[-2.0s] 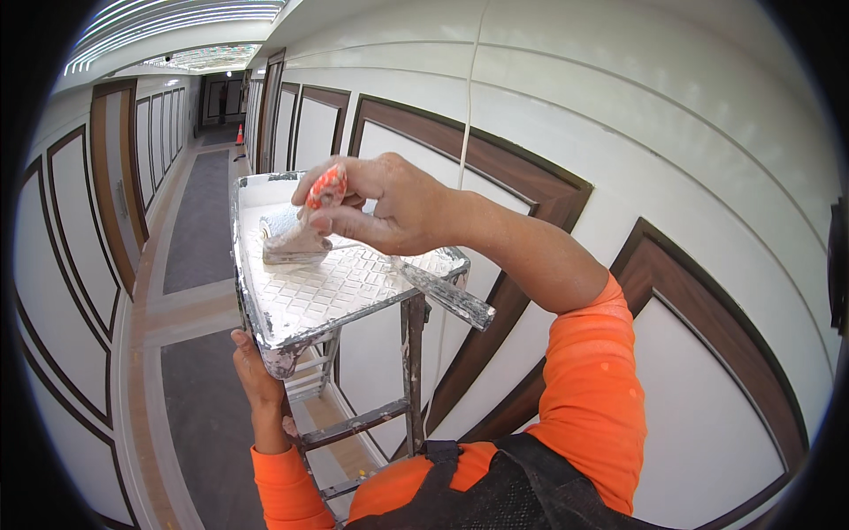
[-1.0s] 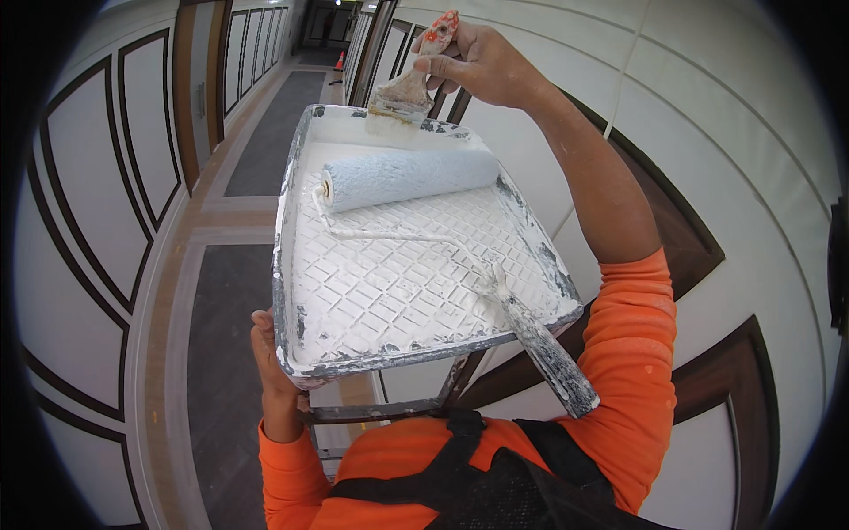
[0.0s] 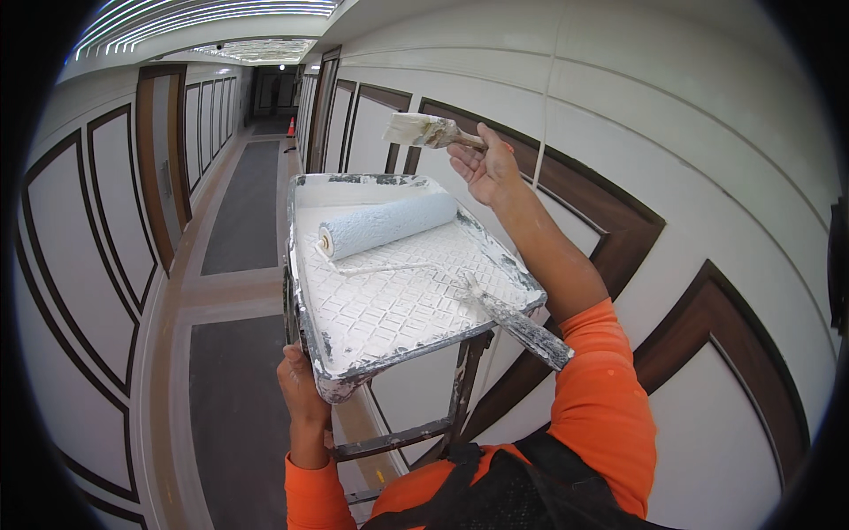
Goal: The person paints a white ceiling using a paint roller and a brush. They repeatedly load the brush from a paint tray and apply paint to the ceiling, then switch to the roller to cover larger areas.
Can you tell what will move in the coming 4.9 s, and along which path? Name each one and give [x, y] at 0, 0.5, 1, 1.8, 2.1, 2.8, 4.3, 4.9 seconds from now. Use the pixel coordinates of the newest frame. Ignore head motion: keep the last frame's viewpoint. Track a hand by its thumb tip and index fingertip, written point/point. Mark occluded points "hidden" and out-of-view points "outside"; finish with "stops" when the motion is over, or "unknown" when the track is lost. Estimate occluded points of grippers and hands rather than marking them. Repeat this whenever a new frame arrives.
paint brush with orange handle: [444, 132] [521, 72] [603, 25] [577, 4] [580, 2] [637, 13] [788, 100] [770, 92]
left hand: [287, 349]/[325, 344] [279, 355]/[323, 344] [282, 356]/[292, 357] [244, 375]/[274, 372] [247, 378]/[270, 375] [246, 368]/[277, 364] [257, 327]/[273, 322] [246, 340]/[269, 328]
right hand: [481, 126]/[463, 137] [558, 92]/[551, 92] [597, 21]/[598, 23] outside outside [631, 7]/[638, 6] [791, 89]/[795, 93] [775, 83]/[783, 89]

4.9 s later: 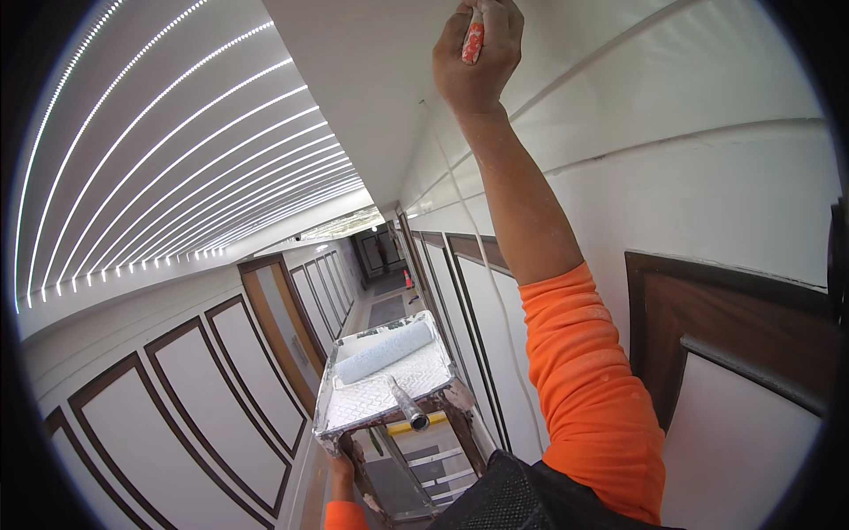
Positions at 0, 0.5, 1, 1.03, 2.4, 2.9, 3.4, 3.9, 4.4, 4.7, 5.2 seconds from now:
paint brush with orange handle: [478, 21] [460, 53] [447, 82] [447, 83] [439, 95] [429, 119] [430, 109] [431, 108] [433, 113] [431, 113] [416, 137]
left hand: [326, 438]/[352, 434] [330, 443]/[351, 450] [329, 444]/[353, 452] [330, 445]/[354, 452] [323, 454]/[353, 457] [327, 452]/[354, 455] [331, 455]/[355, 458] [328, 453]/[354, 453] [319, 457]/[353, 456] [318, 455]/[352, 459] [330, 450]/[355, 454]
right hand: [466, 6]/outside [447, 59]/[447, 51] [435, 95]/[436, 89] [435, 96]/[436, 90] [426, 103]/[428, 96] [421, 129]/[422, 124] [413, 124]/[419, 117] [418, 124]/[421, 115] [427, 130]/[427, 122] [422, 127]/[423, 118] [410, 147]/[414, 137]

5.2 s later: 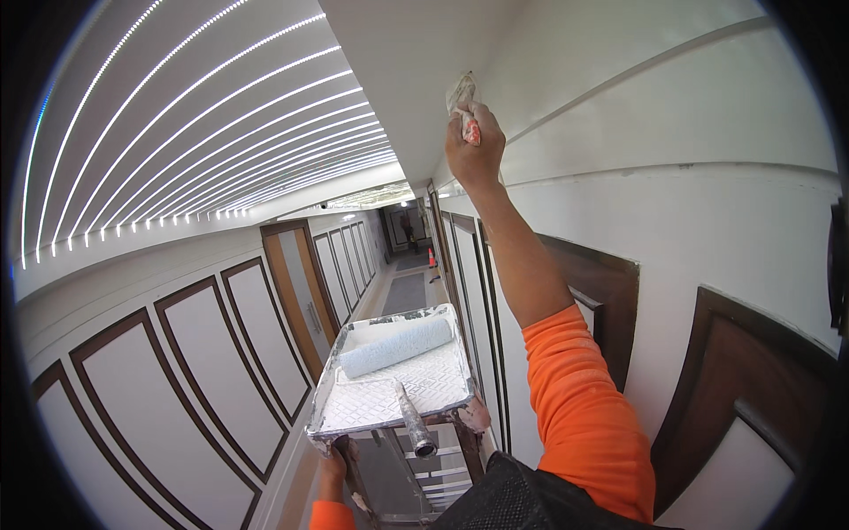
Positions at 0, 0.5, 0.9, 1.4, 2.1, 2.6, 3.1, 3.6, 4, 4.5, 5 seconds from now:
paint brush with orange handle: [464, 106] [491, 89] [431, 145] [427, 187] [381, 291] [417, 335] [429, 311] [437, 311] [442, 347] [441, 382] [441, 382]
left hand: [321, 440]/[348, 445] [332, 415]/[358, 420] [318, 414]/[355, 419] [323, 416]/[362, 433] [329, 420]/[369, 437] [328, 419]/[370, 437] [325, 423]/[369, 429] [322, 426]/[363, 426] [321, 428]/[358, 428] [283, 390]/[316, 390] [315, 351]/[341, 365]
right hand: [456, 117]/[461, 106] [488, 103]/[497, 94] [439, 145]/[450, 136] [441, 182]/[462, 171] [389, 283]/[404, 258] [426, 341]/[429, 323] [447, 308]/[439, 299] [456, 303]/[453, 290] [465, 348]/[453, 337] [484, 325]/[492, 326] [471, 332]/[468, 355]

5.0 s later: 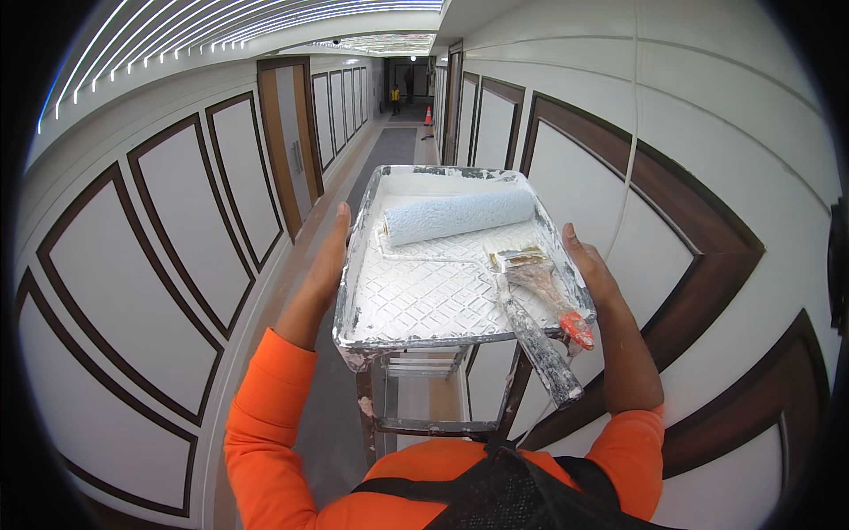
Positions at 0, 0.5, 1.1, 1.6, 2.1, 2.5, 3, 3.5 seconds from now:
paint brush with orange handle: [539, 285] [539, 285] [548, 285] [596, 267] [566, 232] [545, 228] [485, 214] [394, 248]
paint tray with roller: [459, 256] [460, 253] [462, 246] [452, 265] [438, 252] [422, 243] [370, 257] [302, 286]
left hand: [340, 204]/[364, 225] [339, 195]/[382, 214] [353, 191]/[383, 200] [312, 175]/[337, 193] [306, 191]/[350, 187] [291, 216]/[335, 202] [256, 259]/[275, 224] [223, 320]/[224, 280]
right hand: [568, 224]/[539, 247] [559, 230]/[535, 243] [566, 230]/[548, 220] [594, 203]/[574, 216] [562, 177]/[536, 199] [574, 199]/[528, 214] [485, 369]/[480, 344] [450, 399]/[454, 378]

